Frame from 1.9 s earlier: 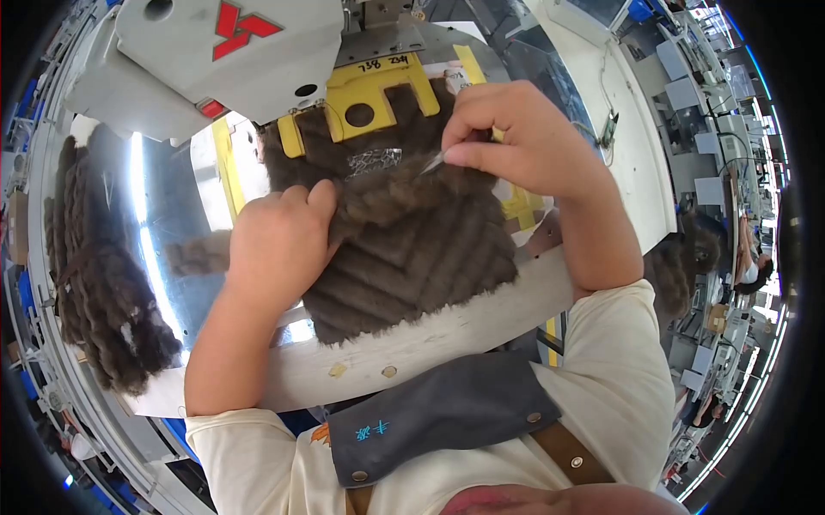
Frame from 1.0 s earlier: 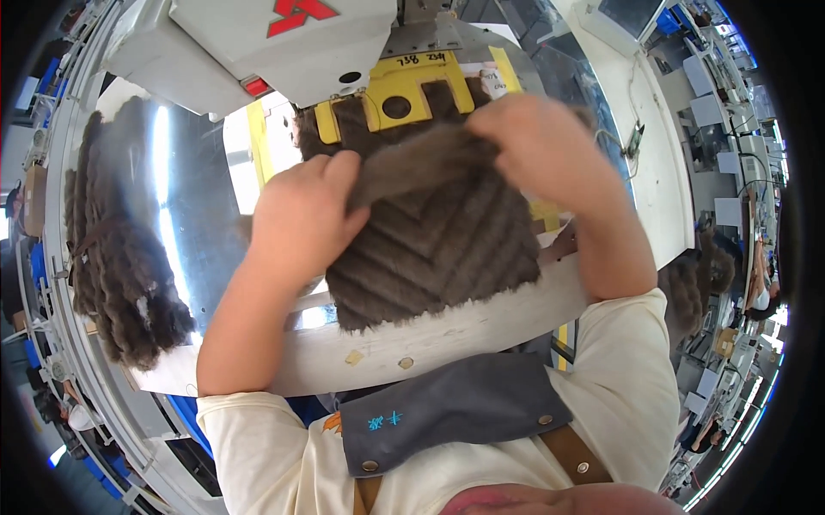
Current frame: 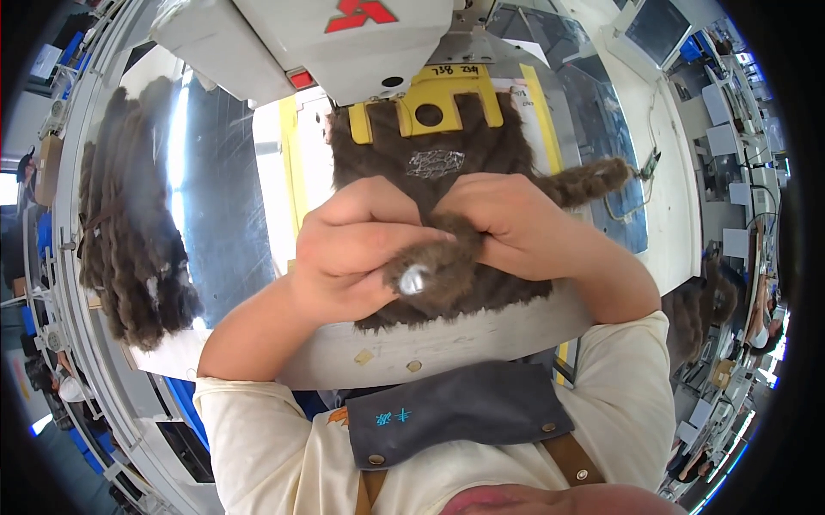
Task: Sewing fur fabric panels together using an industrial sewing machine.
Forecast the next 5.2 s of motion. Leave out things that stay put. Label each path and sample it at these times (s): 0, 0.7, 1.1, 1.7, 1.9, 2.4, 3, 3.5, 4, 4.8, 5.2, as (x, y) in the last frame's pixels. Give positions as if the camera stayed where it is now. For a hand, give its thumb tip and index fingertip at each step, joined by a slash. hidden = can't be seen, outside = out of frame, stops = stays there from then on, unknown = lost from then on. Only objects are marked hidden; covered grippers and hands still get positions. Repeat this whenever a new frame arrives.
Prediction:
brown fur strip: (483, 225) (486, 217) (517, 210) (510, 210) (515, 209) (481, 207) (476, 230) (501, 209) (434, 190) (451, 206) (458, 209)
left hand: (413, 262)/(437, 232) (405, 243)/(424, 196) (410, 222)/(416, 205) (410, 239)/(421, 221) (403, 233)/(416, 220) (425, 240)/(395, 175) (432, 250)/(417, 219) (434, 245)/(438, 187) (408, 207)/(413, 193) (372, 192)/(382, 156) (379, 174)/(391, 141)
right hand: (455, 252)/(440, 228) (459, 229)/(434, 186) (453, 251)/(463, 233) (463, 245)/(474, 236) (464, 245)/(463, 227) (467, 223)/(477, 213) (470, 231)/(486, 221) (441, 225)/(444, 214) (417, 217)/(399, 169) (393, 120)/(396, 103) (393, 114)/(402, 95)

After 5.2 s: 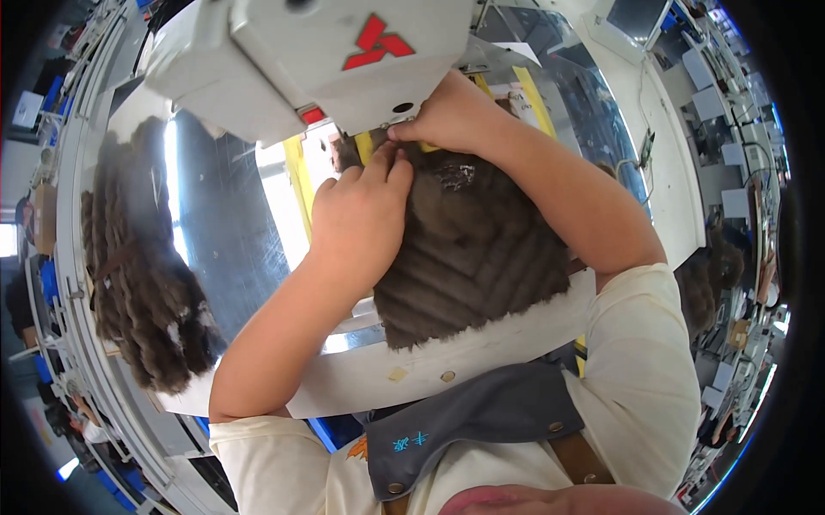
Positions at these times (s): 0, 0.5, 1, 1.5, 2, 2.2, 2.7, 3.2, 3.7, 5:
brown fur strip: (470, 219) (471, 220) (470, 224) (456, 206) (457, 194) (465, 215) (466, 210) (463, 213) (469, 222) (461, 192)
left hand: (390, 194)/(398, 160) (371, 179)/(380, 166) (376, 181)/(385, 166) (392, 183)/(397, 161) (384, 172)/(389, 156) (380, 179)/(384, 163) (383, 182)/(387, 164) (391, 195)/(395, 160) (407, 236)/(411, 167) (405, 226)/(387, 146)
right hand: (395, 131)/(401, 110) (400, 124)/(401, 117) (406, 120)/(398, 113) (447, 167)/(413, 149) (430, 148)/(417, 143) (425, 151)/(410, 144) (432, 152)/(422, 150) (437, 152)/(418, 145) (435, 139)/(410, 137) (421, 110)/(398, 111)

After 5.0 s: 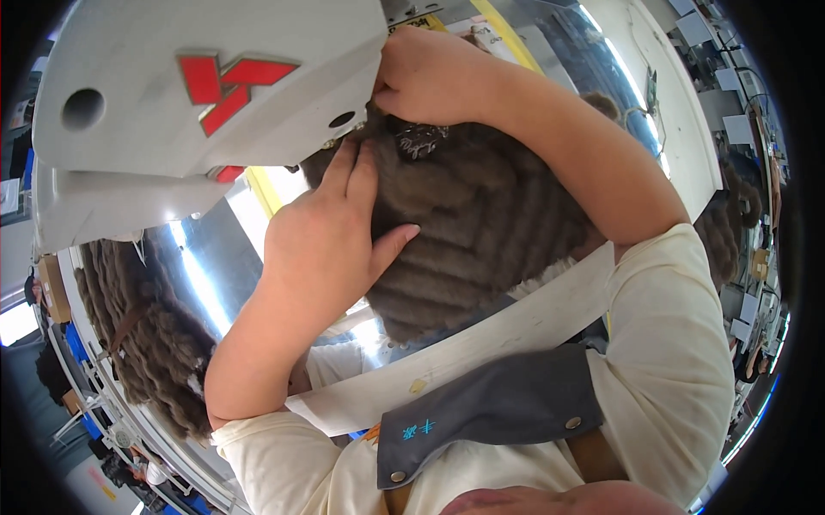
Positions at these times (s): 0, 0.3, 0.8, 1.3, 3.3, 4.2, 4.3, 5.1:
brown fur strip: (458, 180) (450, 181) (437, 194) (434, 199) (454, 187) (316, 364) (306, 363) (378, 382)
left hand: (401, 232)/(359, 146) (380, 240)/(345, 153) (349, 230)/(322, 137) (360, 225)/(325, 128) (380, 252)/(332, 151) (364, 422)/(323, 418) (343, 446)/(301, 426) (456, 435)/(439, 438)
right hand: (390, 93)/(364, 100) (388, 100)/(361, 100) (406, 149)/(367, 148) (405, 151)/(373, 152) (484, 204)/(484, 189) (540, 390)/(518, 336) (522, 380)/(505, 330) (385, 417)/(421, 410)

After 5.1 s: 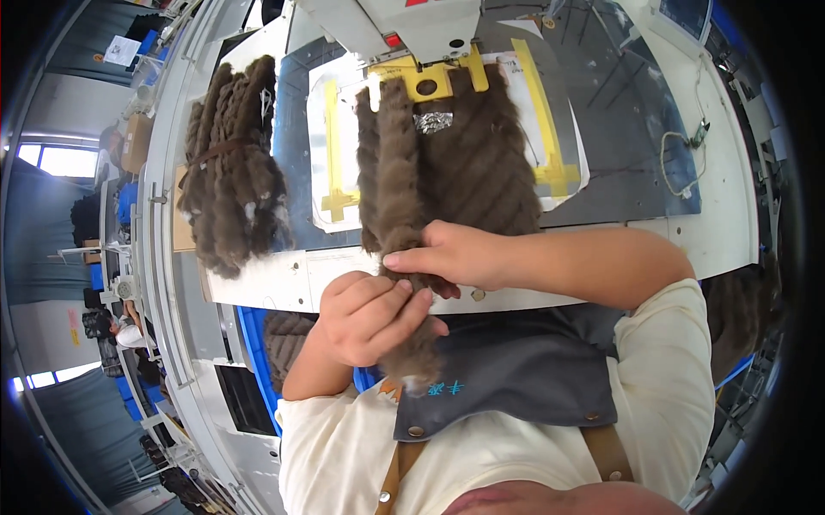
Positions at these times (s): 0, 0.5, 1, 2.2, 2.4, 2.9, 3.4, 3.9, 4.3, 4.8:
brown fur strip: (401, 225) (436, 219) (429, 182) (433, 130) (431, 131) (439, 140) (444, 139) (448, 134) (445, 137) (453, 131)
green thread snips: (700, 133) (700, 133) (700, 133) (700, 133) (700, 133) (700, 133) (697, 139) (626, 51) (551, 93) (540, 109)
left hand: (437, 317)/(424, 293) (478, 323)/(477, 330) (519, 266)/(524, 184) (467, 156)/(483, 135) (462, 158)/(469, 130) (440, 127)/(443, 105) (449, 127)/(452, 107) (460, 129)/(459, 111) (458, 137)/(449, 101) (466, 129)/(465, 108)
right hand: (389, 266)/(419, 290) (432, 265)/(457, 283) (511, 239)/(532, 230) (509, 153)/(499, 119) (507, 150)/(499, 117) (579, 75)/(587, 68) (697, 126)/(700, 124) (616, 45)/(605, 30) (548, 113)/(543, 88) (543, 123)/(545, 102)

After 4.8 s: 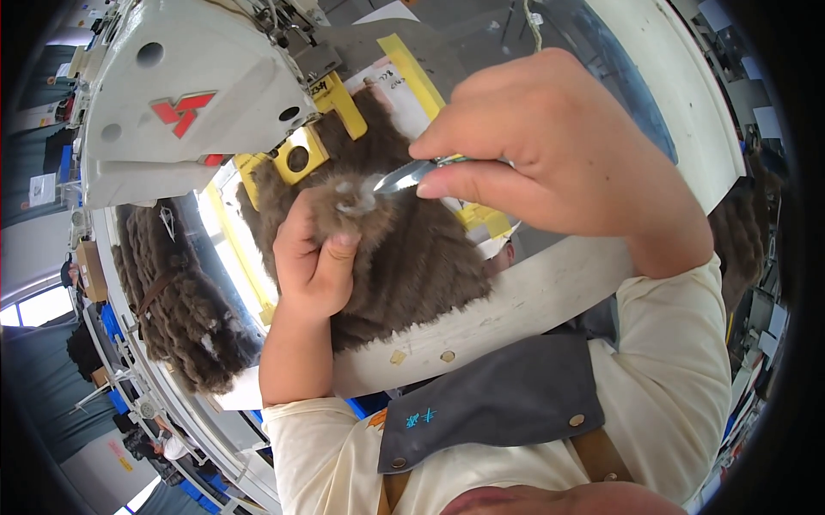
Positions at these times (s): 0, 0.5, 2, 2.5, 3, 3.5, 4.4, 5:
brown fur strip: (338, 229) (353, 235) (354, 244) (356, 240) (355, 245) (357, 243) (358, 248) (366, 265)
green thread snips: (432, 170) (412, 218) hidden (404, 214) (420, 181) hidden hidden (489, 30)
left hand: (350, 227)/(343, 181) (380, 245)/(369, 203) (374, 254)/(367, 221) (367, 251)/(363, 206) (368, 254)/(363, 206) (372, 248)/(364, 251) (361, 225)/(366, 202) (376, 202)/(371, 179)
right hand: (444, 184)/(438, 150) (435, 219)/(440, 202) (448, 213)/(434, 200) (463, 208)/(445, 191) (473, 199)/(459, 178) (465, 214)/(448, 195) (427, 124)/(426, 86) (395, 145)/(402, 129)

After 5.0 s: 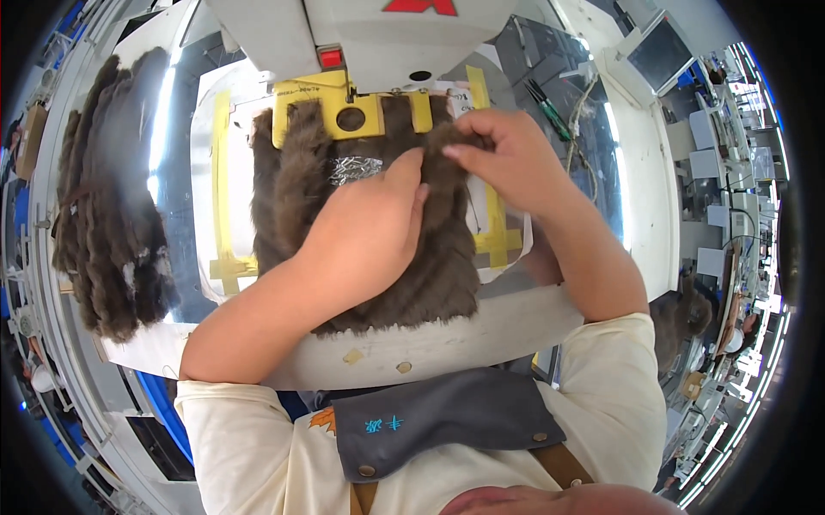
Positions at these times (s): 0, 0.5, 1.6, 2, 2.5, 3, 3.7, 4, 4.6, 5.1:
brown fur strip: (367, 251) (363, 244) (374, 234) (369, 234) (375, 235) (368, 234) (371, 233) (379, 232) (388, 239) (391, 246)
left hand: (416, 195)/(417, 173) (378, 170)/(396, 134) (378, 154)/(383, 148) (374, 144)/(379, 139) (373, 148)/(379, 140) (370, 141)/(380, 129) (366, 145)/(375, 138) (374, 144)/(385, 134) (382, 176)/(403, 149) (393, 189)/(407, 160)
right hand: (447, 155)/(453, 145) (399, 110)/(406, 78) (402, 112)/(420, 104) (410, 102)/(422, 91) (428, 152)/(412, 131) (422, 146)/(418, 132) (423, 147)/(421, 138) (434, 143)/(426, 133) (448, 126)/(421, 116) (449, 119)/(429, 116)

